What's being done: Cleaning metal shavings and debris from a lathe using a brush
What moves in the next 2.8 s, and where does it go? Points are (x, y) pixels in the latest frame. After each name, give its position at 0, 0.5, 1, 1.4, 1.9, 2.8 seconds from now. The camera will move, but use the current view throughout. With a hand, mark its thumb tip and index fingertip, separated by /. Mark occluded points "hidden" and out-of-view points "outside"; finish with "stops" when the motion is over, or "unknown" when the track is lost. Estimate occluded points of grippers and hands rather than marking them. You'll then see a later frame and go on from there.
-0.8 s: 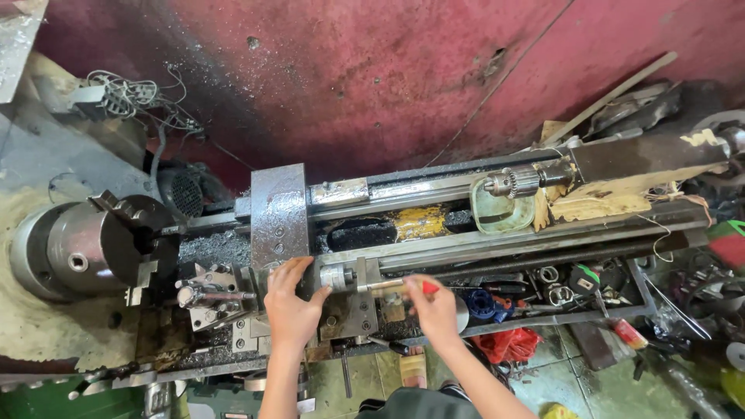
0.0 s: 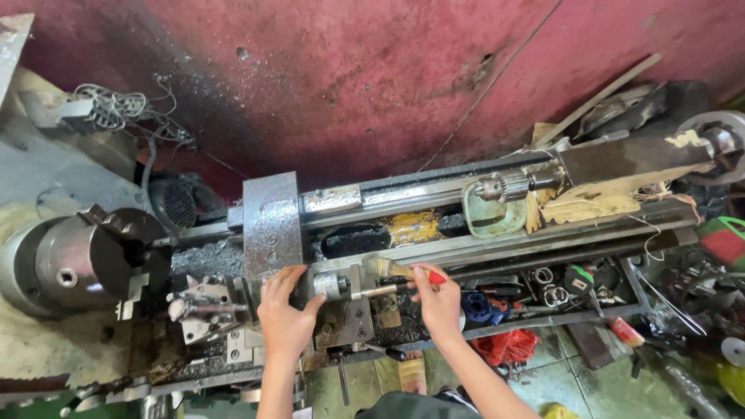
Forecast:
small paintbrush with red-tipped wooden handle: (405, 271) (398, 261) (403, 268) (381, 308) (389, 306) (367, 258)
right hand: (417, 271)/(409, 268) (410, 262)/(404, 257) (409, 265)/(403, 263) (388, 309)/(378, 302) (395, 301)/(388, 301) (375, 263)/(373, 256)

